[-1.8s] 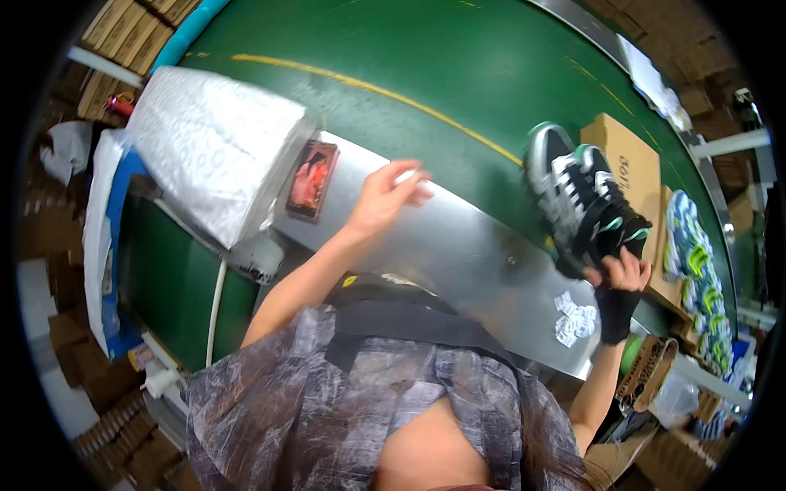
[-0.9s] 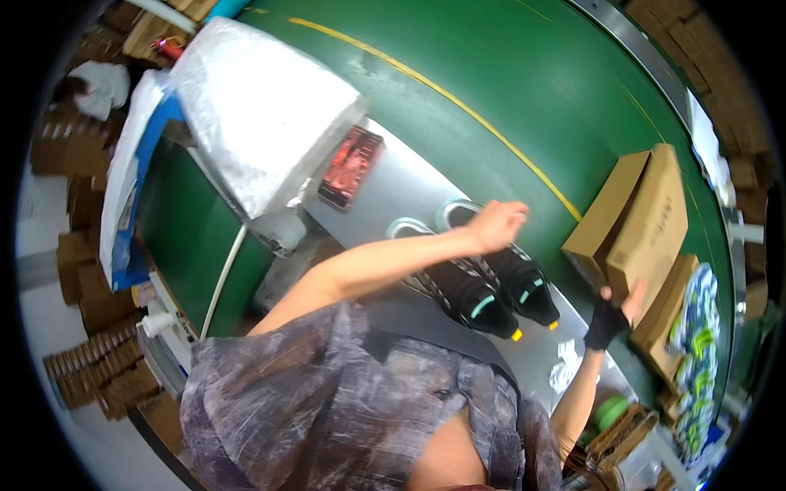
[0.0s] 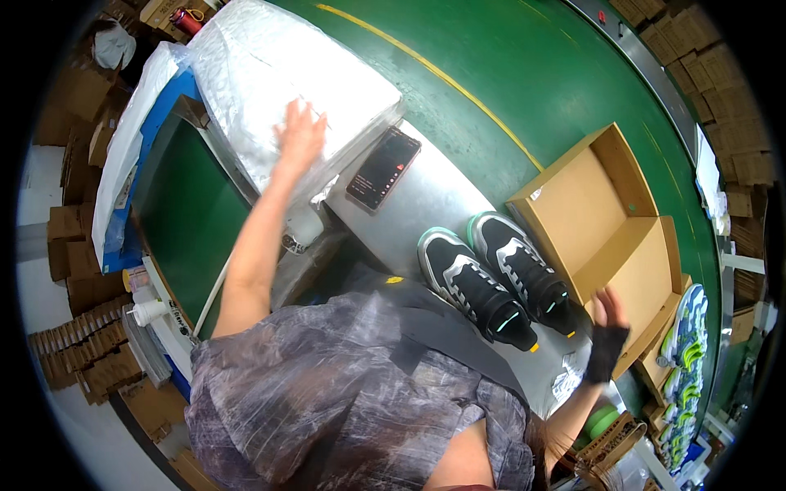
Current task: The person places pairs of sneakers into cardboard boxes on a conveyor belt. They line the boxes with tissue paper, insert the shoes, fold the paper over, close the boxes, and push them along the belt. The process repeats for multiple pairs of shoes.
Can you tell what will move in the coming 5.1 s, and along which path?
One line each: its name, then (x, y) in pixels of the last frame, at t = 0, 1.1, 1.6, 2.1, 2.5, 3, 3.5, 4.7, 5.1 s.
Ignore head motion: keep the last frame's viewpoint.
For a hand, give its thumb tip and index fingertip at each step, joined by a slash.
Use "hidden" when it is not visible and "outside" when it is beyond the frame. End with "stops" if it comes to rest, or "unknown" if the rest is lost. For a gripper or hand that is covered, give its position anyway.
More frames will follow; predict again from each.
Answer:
black sneaker with mint trim: (474, 291) (474, 291) (474, 291) (474, 291) (492, 247) hidden hidden hidden hidden
black sneaker with mint trim: (523, 270) (523, 270) (523, 270) (523, 270) (523, 270) (523, 270) (523, 270) (569, 170) hidden
brown cardboard shoebox: (602, 239) (602, 239) (602, 239) (602, 239) (602, 239) (602, 239) (602, 239) (606, 208) (568, 155)
white patterned tissue sheet: (295, 92) (566, 86) (575, 198) (586, 195) (597, 202) (618, 187) (577, 173) (594, 205) hidden
left hand: (319, 119)/(313, 107) (698, 168)/(682, 111) (503, 113)/(502, 72) (487, 115)/(490, 122) (470, 100)/(467, 102) (568, 132)/(564, 133) (536, 169)/(546, 128) (565, 175)/(550, 182) (500, 97)/(498, 111)
right hand: (597, 303)/(608, 286) (654, 182)/(660, 177) (662, 362)/(656, 363) (553, 355)/(560, 348) (519, 323)/(535, 316) (528, 158)/(530, 152) (606, 305)/(617, 304) (564, 268)/(560, 260) (556, 235)/(565, 210)

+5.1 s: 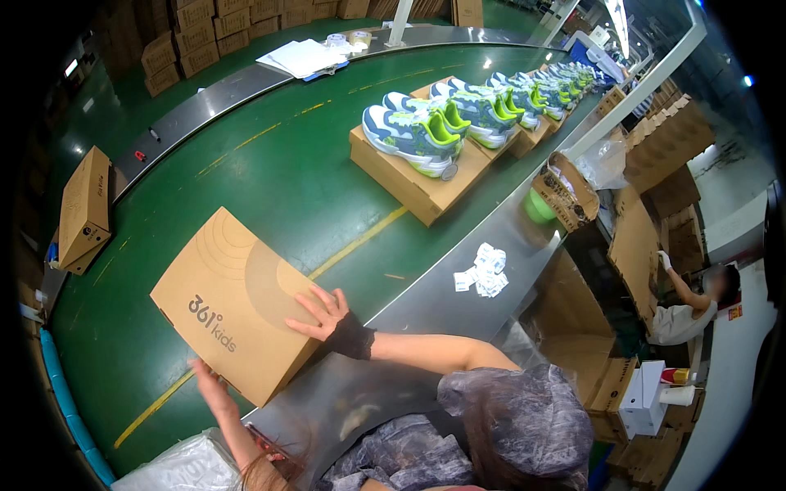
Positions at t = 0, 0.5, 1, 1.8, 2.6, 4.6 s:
brown cardboard shoebox: (239, 307) (234, 309) (173, 429) outside hidden hidden
blue and lime sneaker: (411, 141) (411, 141) (411, 141) (411, 141) (382, 157) (374, 402)
blue and lime sneaker: (430, 115) (430, 115) (430, 115) (430, 115) (411, 133) (352, 365)
left hand: (195, 359)/(208, 352) (177, 349)/(200, 333) outside/(153, 465) (285, 483)/(290, 470) (326, 412)/(338, 416) (284, 422)/(278, 417)
right hand: (317, 323)/(290, 320) (296, 300)/(259, 289) (358, 306)/(352, 285) (368, 326)/(363, 305) (403, 171)/(408, 143) (452, 288)/(455, 285)

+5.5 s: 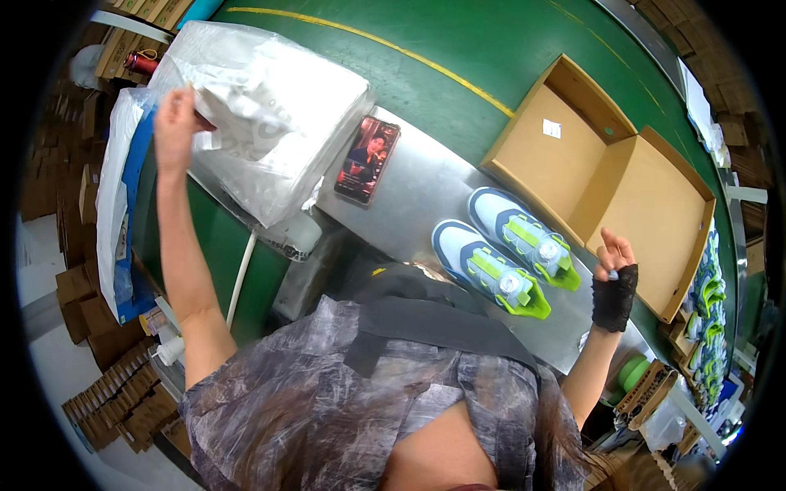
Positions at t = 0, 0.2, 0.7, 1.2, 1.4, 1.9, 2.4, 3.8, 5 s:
blue and lime sneaker: (489, 269) (489, 269) (489, 269) (489, 269) (489, 269) (617, 140) hidden hidden hidden
blue and lime sneaker: (523, 238) (523, 238) (523, 238) (523, 238) (523, 238) (523, 238) (523, 238) (567, 135) hidden
brown cardboard shoebox: (602, 184) (602, 184) (602, 184) (602, 184) (602, 184) (602, 184) (602, 184) (593, 160) (453, 113)
white patterned tissue sheet: (252, 117) (357, 87) (570, 116) (630, 177) (639, 176) (653, 173) (613, 148) (619, 154) hidden
left hand: (194, 91)/(202, 98) outside (574, 165)/(590, 126) (465, 57)/(445, 62) (490, 96)/(487, 95) (467, 80)/(466, 82) (563, 137)/(567, 127) (571, 145)/(561, 152) (319, 125)/(352, 123)
right hand: (615, 249)/(611, 238) (570, 259)/(588, 187) (716, 270)/(709, 269) (667, 338)/(657, 329) (541, 318)/(557, 308) (616, 188)/(617, 184) (575, 186)/(594, 167) (598, 220)/(598, 227) (611, 281)/(616, 273)

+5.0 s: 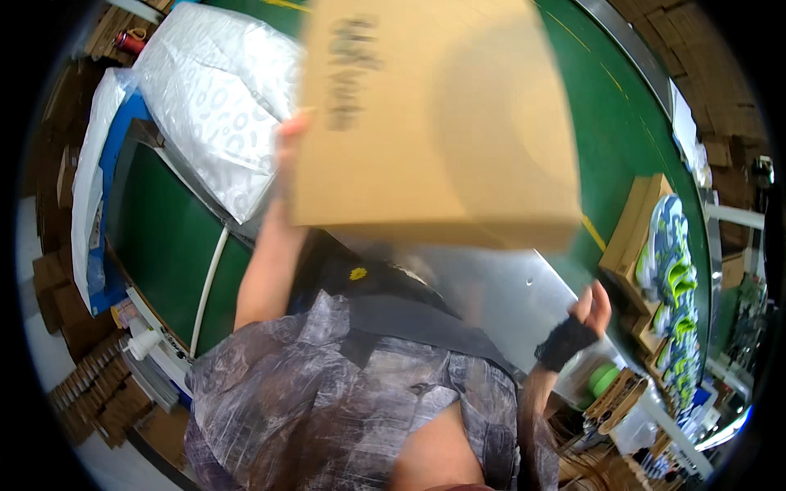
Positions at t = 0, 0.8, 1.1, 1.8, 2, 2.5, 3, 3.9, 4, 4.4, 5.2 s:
brown cardboard shoebox: (436, 123) (177, 240) (177, 240) (177, 240) (177, 240) hidden hidden hidden hidden hidden hidden
blue and lime sneaker: (661, 252) (661, 252) (663, 248) (501, 266) (464, 280) (460, 275) stops
blue and lime sneaker: (679, 245) (679, 245) (680, 258) (549, 238) (488, 238) (486, 232) stops
brown cardboard shoebox: (632, 239) (632, 239) (632, 239) (632, 239) (632, 239) (627, 220) (563, 177) (562, 194) stops
small white desiccant packet: hidden (471, 248) (442, 236) (479, 216) (489, 211) (512, 198) (526, 177) (508, 172) (508, 172) (508, 172) hidden
white patterned tissue sheet: hidden hidden hidden hidden hidden hidden hidden (233, 104) (238, 68) (553, 83) (563, 173)
left hand: (300, 125)/(333, 124) (466, 217)/(472, 237) (435, 220)/(441, 220) (524, 188)/(533, 173) (517, 199)/(523, 194) (514, 199)/(518, 194) (527, 192)/(530, 180) (181, 83)/(182, 86) (180, 20)/(195, 14) (699, 121)/(681, 92) (444, 71)/(406, 54)
right hand: (584, 292)/(589, 284) (514, 270)/(537, 249) (647, 280)/(668, 273) (539, 314)/(548, 309) (523, 300)/(526, 288) (602, 264)/(630, 243) (592, 302)/(592, 292) (572, 308)/(587, 304) (591, 299)/(616, 290) (616, 138)/(636, 118) (640, 328)/(638, 333)

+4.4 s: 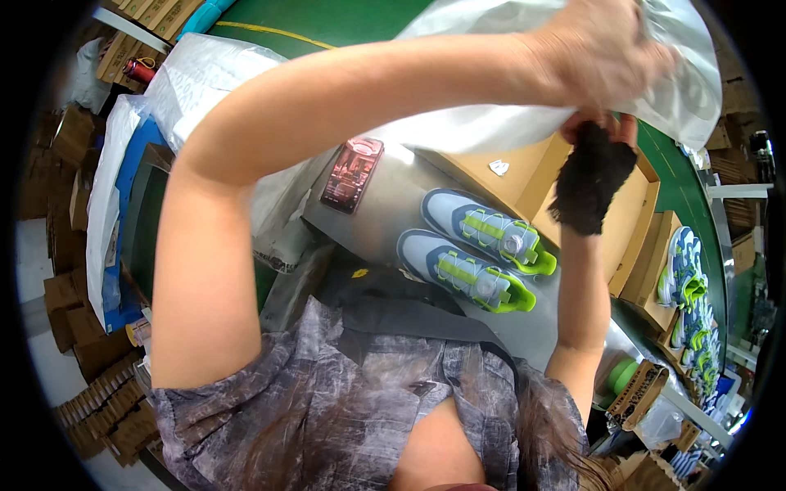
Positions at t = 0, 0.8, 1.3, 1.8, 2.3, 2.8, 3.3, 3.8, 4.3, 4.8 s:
blue and lime sneaker: (465, 271) (465, 271) (465, 268) (533, 131) hidden hidden hidden hidden hidden hidden
blue and lime sneaker: (489, 231) (489, 231) (489, 231) (489, 231) (492, 230) (526, 140) (518, 132) hidden hidden hidden
brown cardboard shoebox: (547, 184) (547, 184) (547, 184) (547, 184) (547, 184) (547, 184) (547, 184) (544, 82) (545, 74) (424, 89)
white patterned tissue sheet: (528, 80) (557, 169) (574, 180) (584, 156) (561, 145) (577, 148) stops
left hand: (653, 77)/(636, 59) (434, 85)/(399, 73) (447, 113)/(448, 119) (486, 90)/(482, 89) (480, 248)/(497, 209) (502, 161)/(497, 122) (530, 130)/(499, 142) (433, 78)/(439, 97) (468, 78)/(479, 98) (279, 85)/(289, 74)
right hand: (589, 119)/(608, 98) (653, 315)/(652, 321) (497, 302)/(499, 297) (540, 141)/(538, 141) (565, 220)/(583, 212) (586, 278)/(595, 271) (544, 243)/(546, 236) (532, 199)/(529, 167) (556, 197)/(546, 159) (567, 247)/(586, 233)

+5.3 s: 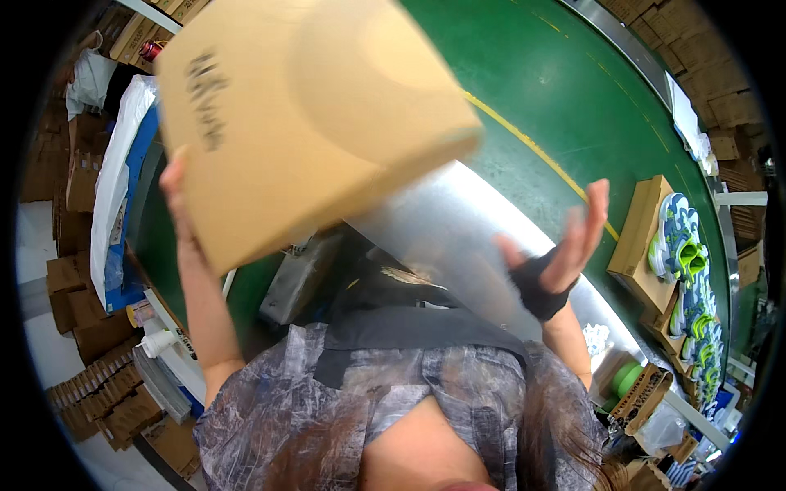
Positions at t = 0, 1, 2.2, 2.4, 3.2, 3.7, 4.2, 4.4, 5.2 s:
blue and lime sneaker: hidden (554, 194) (558, 257) (563, 261) hidden hidden hidden hidden hidden
brown cardboard shoebox: (313, 123) (584, 220) (593, 202) (592, 204) (596, 205) (567, 230) (596, 199) (546, 95) (157, 182)
left hand: (182, 158)/(218, 141) (561, 211)/(546, 220) (511, 272)/(528, 256) (511, 274)/(525, 244) (543, 161)/(538, 170) (524, 111)/(511, 113) (533, 104)/(542, 132) (412, 14)/(449, 42) (140, 237)/(155, 216)
right hand: (513, 226)/(564, 196) (579, 319)/(585, 306) (577, 323)/(581, 312) (578, 322)/(581, 312) (559, 308)/(580, 292) (541, 298)/(551, 286) (641, 253)/(669, 230) (665, 237)/(687, 227) (665, 239)/(676, 222)

